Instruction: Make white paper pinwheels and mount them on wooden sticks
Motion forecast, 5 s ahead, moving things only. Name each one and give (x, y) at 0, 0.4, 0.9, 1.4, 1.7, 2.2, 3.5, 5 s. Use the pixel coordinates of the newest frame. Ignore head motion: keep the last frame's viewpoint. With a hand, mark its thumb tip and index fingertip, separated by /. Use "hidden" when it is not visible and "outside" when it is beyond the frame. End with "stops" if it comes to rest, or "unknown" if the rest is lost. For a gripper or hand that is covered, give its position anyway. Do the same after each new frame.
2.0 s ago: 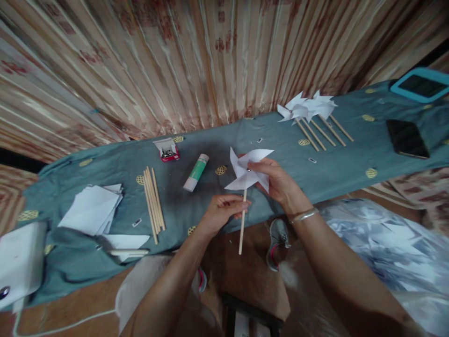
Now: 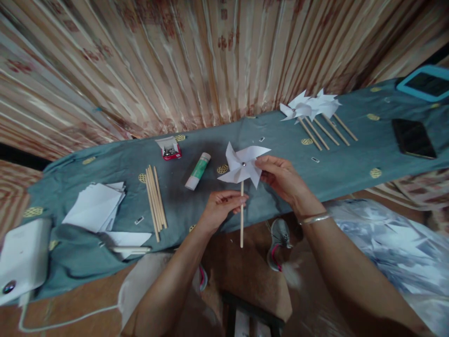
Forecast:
right hand: (253, 163)/(258, 166) (251, 165)/(254, 166) (246, 172)/(246, 169) (243, 176)/(242, 173) (238, 187)/(238, 180) (249, 165)/(245, 164) (267, 157)/(268, 155) (252, 175)/(258, 184)

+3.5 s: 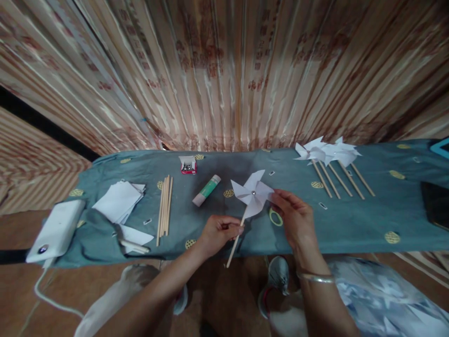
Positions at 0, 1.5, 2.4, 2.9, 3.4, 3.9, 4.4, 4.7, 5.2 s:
right hand: (270, 195)/(273, 193) (252, 209)/(257, 218) (281, 199)/(281, 204) (272, 201)/(273, 204) (267, 204)/(270, 212) (258, 209)/(263, 217) (251, 212)/(259, 220) (248, 214)/(257, 223) (280, 198)/(278, 207)

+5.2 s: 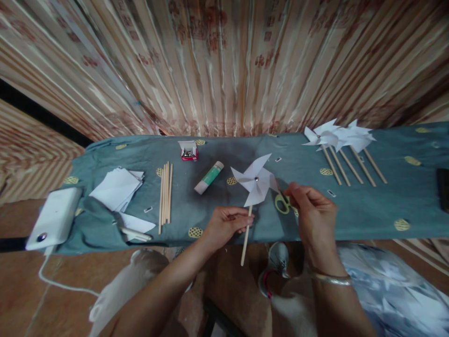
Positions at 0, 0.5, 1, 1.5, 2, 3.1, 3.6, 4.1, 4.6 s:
white paper pinwheel on a wooden stick: (255, 184) (259, 187) (257, 186) (255, 183) (256, 184) (257, 183) (257, 183) (255, 177) (242, 169)
left hand: (259, 220)/(256, 219) (261, 224)/(258, 223) (259, 221)/(257, 220) (259, 220)/(256, 217) (259, 219)/(256, 217) (262, 220)/(258, 220) (263, 220)/(258, 220) (261, 217)/(256, 217) (253, 210)/(250, 206)
right hand: (289, 185)/(287, 194) (279, 186)/(279, 187) (276, 188)/(277, 193) (270, 192)/(273, 199) (266, 194)/(269, 202) (256, 199)/(263, 211) (253, 201)/(257, 212) (252, 210)/(253, 219) (238, 227)/(241, 232)

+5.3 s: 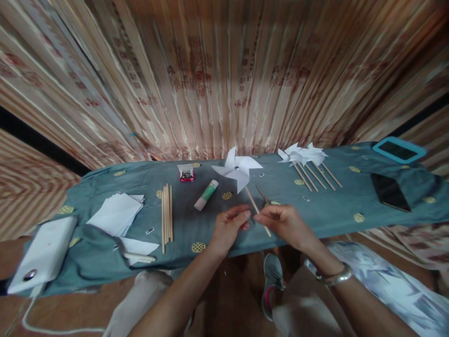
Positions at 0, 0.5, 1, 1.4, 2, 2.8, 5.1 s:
white paper pinwheel on a wooden stick: (239, 172) (237, 176) (233, 178) (236, 179) (239, 176) (283, 156) (283, 161)
left hand: (254, 212)/(252, 209) (258, 205)/(257, 211) (252, 208)/(251, 214) (254, 209)/(253, 215) (259, 206)/(258, 211) (265, 210)/(259, 205) (160, 219)/(153, 231)
right hand: (255, 214)/(263, 224) (287, 188)/(287, 192) (299, 175)/(302, 177) (300, 175)/(303, 177) (271, 200)/(269, 205) (297, 182)/(300, 185) (231, 226)/(231, 232)

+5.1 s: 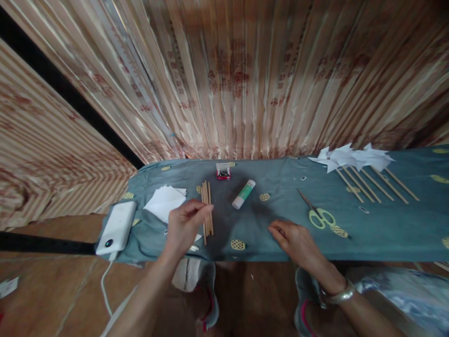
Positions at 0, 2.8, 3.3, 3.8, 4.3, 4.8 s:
white square paper sheet: (164, 202) (165, 197) (166, 202) (155, 200) (267, 230) (281, 224)
left hand: (212, 209)/(206, 220) (172, 204)/(174, 204) (165, 205)/(167, 207) (145, 201)/(148, 200) (250, 213)/(250, 217) (261, 220)/(267, 213)

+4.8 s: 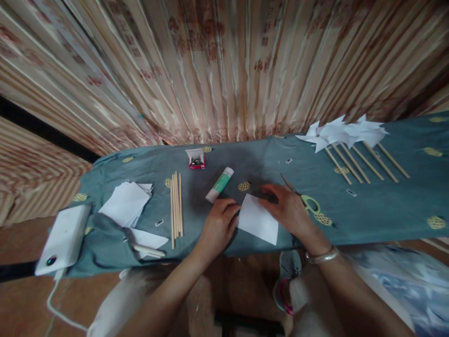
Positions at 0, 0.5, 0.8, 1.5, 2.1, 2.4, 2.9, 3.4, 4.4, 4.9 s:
white square paper sheet: (258, 219) (261, 222) (261, 221) (262, 219) (262, 213) (261, 214) (259, 213) (258, 214) (256, 211) (253, 209)
left hand: (237, 216)/(243, 207) (240, 227)/(247, 221) (238, 232)/(245, 230) (250, 239)/(255, 221) (251, 230)/(257, 224) (244, 229)/(250, 225) (246, 227)/(251, 221) (244, 227)/(250, 223) (246, 224)/(253, 217) (257, 244)/(265, 227)
right hand: (260, 199)/(258, 190) (246, 203)/(242, 191) (248, 197)/(245, 191) (255, 185)/(251, 185) (272, 193)/(262, 190) (287, 224)/(267, 210) (271, 214)/(268, 215) (271, 218)/(270, 219) (267, 215)/(267, 217) (264, 209)/(265, 212)

